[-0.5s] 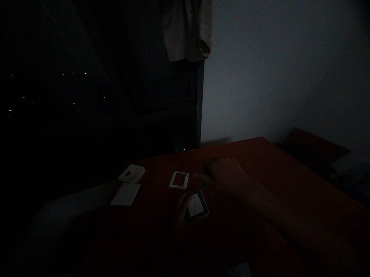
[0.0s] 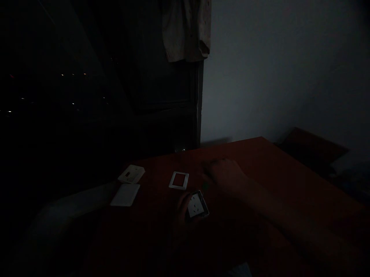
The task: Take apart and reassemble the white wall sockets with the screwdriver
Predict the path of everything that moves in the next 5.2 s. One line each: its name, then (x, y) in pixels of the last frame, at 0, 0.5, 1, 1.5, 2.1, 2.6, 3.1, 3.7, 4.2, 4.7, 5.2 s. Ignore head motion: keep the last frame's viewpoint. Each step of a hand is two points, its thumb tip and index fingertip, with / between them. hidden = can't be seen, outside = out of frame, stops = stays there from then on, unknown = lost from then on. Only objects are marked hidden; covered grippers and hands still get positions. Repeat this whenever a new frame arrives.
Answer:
left hand: (195, 209)/(195, 200) (200, 215)/(194, 194) (196, 208)/(195, 199) (197, 209)/(193, 196) (198, 217)/(193, 196) (197, 217)/(192, 196) (197, 216)/(191, 195) (196, 215)/(181, 192) stops
right hand: (204, 172)/(207, 172) (207, 184)/(198, 171) (204, 184)/(197, 171) (205, 173)/(206, 170) (206, 180)/(200, 171) (204, 181)/(199, 171) (205, 176)/(205, 174) (207, 184)/(198, 171) (205, 176)/(204, 171) (207, 183)/(201, 172) (207, 188)/(198, 169)

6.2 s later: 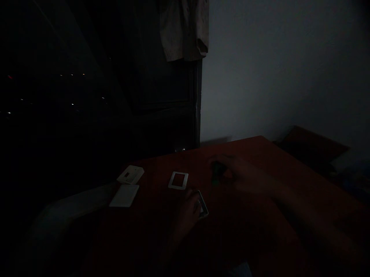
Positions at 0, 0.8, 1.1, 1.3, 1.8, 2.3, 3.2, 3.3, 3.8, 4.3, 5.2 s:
green-handled screwdriver: (216, 175) (226, 189) (225, 189) (225, 190) (224, 190) (228, 180) (197, 185) (196, 186) (189, 188) stops
socket module with white face and dark rim: (201, 205) (206, 212) (206, 212) (206, 212) (206, 212) (206, 212) (206, 212) (206, 212) (197, 208) stops
left hand: (197, 204)/(202, 200) (199, 199)/(203, 203) (200, 200)/(204, 200) (201, 199)/(204, 199) (205, 198)/(208, 202) (156, 221)/(161, 217) (180, 223)/(176, 203) (189, 223)/(182, 200) (198, 219)/(188, 193) (193, 211)/(190, 200) (191, 210)/(189, 201)
right hand: (224, 178)/(207, 164) (235, 191)/(217, 176) (235, 192)/(215, 178) (234, 193)/(215, 178) (233, 192)/(214, 178) (229, 178)/(224, 168) (196, 186)/(192, 176) (195, 187)/(191, 177) (186, 188)/(187, 183) (179, 188)/(186, 182) (183, 189)/(182, 182)

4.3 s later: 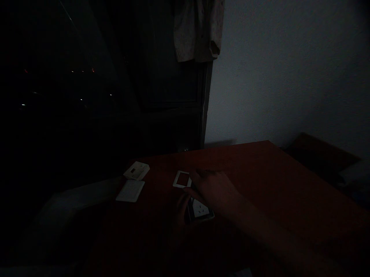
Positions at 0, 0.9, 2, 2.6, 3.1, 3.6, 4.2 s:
right hand: (186, 187)/(193, 181) (189, 188)/(188, 181) (191, 188)/(189, 176) (193, 194)/(184, 177) (192, 190)/(190, 178) (192, 187)/(189, 175) (193, 193)/(186, 176)

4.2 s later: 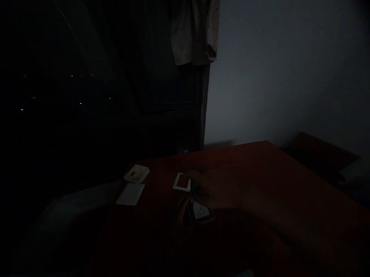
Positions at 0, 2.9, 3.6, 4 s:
green-handled screwdriver: (195, 190) (195, 190) (195, 189) (204, 187)
right hand: (193, 194)/(186, 178) (194, 197)/(182, 176) (190, 193)/(190, 184) (213, 191)/(199, 189)

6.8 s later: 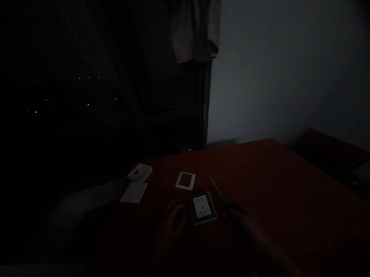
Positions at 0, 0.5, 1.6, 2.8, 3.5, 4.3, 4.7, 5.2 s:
green-handled screwdriver: (223, 199) (218, 198) (218, 199) (230, 195) (227, 199) (210, 202) (215, 197) (218, 198)
socket module with white face and dark rim: (202, 207) (203, 207) (207, 210) (218, 200) (215, 204) (202, 208) stops
white socket back box: hidden hidden hidden (191, 200) (164, 170) (161, 169) stops
left hand: (181, 217)/(184, 206) (204, 221)/(204, 200) (208, 223)/(208, 196) (190, 211)/(188, 190) (163, 176)/(165, 162) (187, 203)/(190, 190) (184, 196)/(187, 185) (186, 191)/(188, 186)
right hand: (227, 207)/(222, 204) (221, 208)/(216, 204) (215, 207)/(213, 209) (225, 201)/(223, 207) (222, 204)/(221, 208) (211, 209)/(207, 197) (213, 203)/(210, 200) (217, 203)/(213, 202)

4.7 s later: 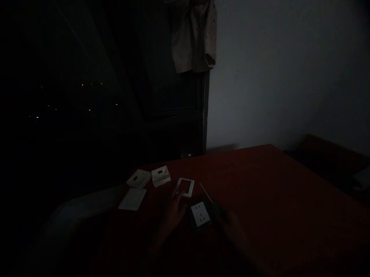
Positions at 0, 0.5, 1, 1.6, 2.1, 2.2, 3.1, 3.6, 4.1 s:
socket module with white face and dark rim: (200, 214) (200, 214) (201, 214) (202, 216) (205, 215) (205, 214) (202, 217) (203, 215) (161, 197)
white square socket cover frame: (185, 187) (185, 187) (190, 190) (204, 205) (205, 212) (205, 211) (202, 216) (203, 214) (161, 196)
left hand: (183, 203)/(187, 192) (185, 198)/(187, 193) (190, 203)/(191, 203) (201, 220)/(203, 212) (207, 227)/(208, 215) (207, 227)/(208, 212) (203, 241)/(200, 200) (206, 233)/(202, 200) (164, 202)/(157, 187)

